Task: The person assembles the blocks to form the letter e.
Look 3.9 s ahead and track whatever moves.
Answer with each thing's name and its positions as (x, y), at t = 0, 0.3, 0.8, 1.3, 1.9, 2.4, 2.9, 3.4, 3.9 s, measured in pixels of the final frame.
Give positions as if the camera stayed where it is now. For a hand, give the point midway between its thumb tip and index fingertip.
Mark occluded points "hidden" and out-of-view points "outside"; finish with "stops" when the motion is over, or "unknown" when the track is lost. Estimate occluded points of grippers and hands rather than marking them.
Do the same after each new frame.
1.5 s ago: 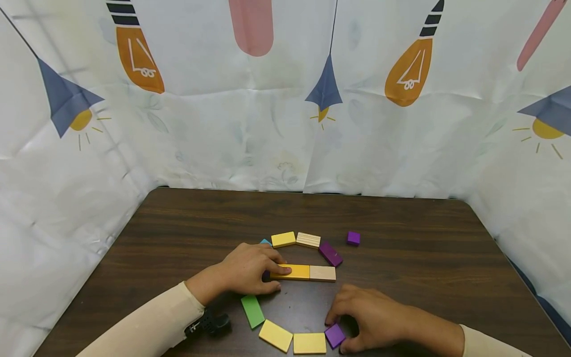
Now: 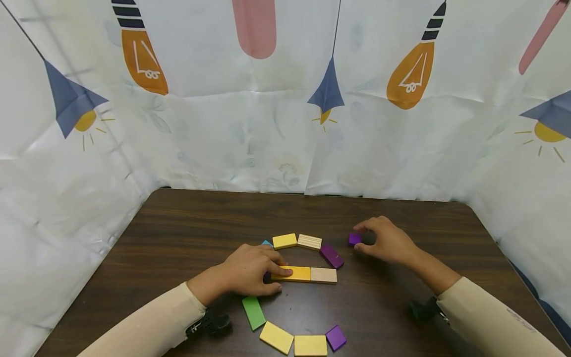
small purple square block: (355, 239) (355, 240) (355, 241) (354, 251) (352, 268) (350, 291) (349, 310) (348, 322) (347, 324)
right hand: (348, 242) (348, 243) (348, 245) (347, 255) (345, 274) (343, 296) (342, 315) (341, 325) (339, 326)

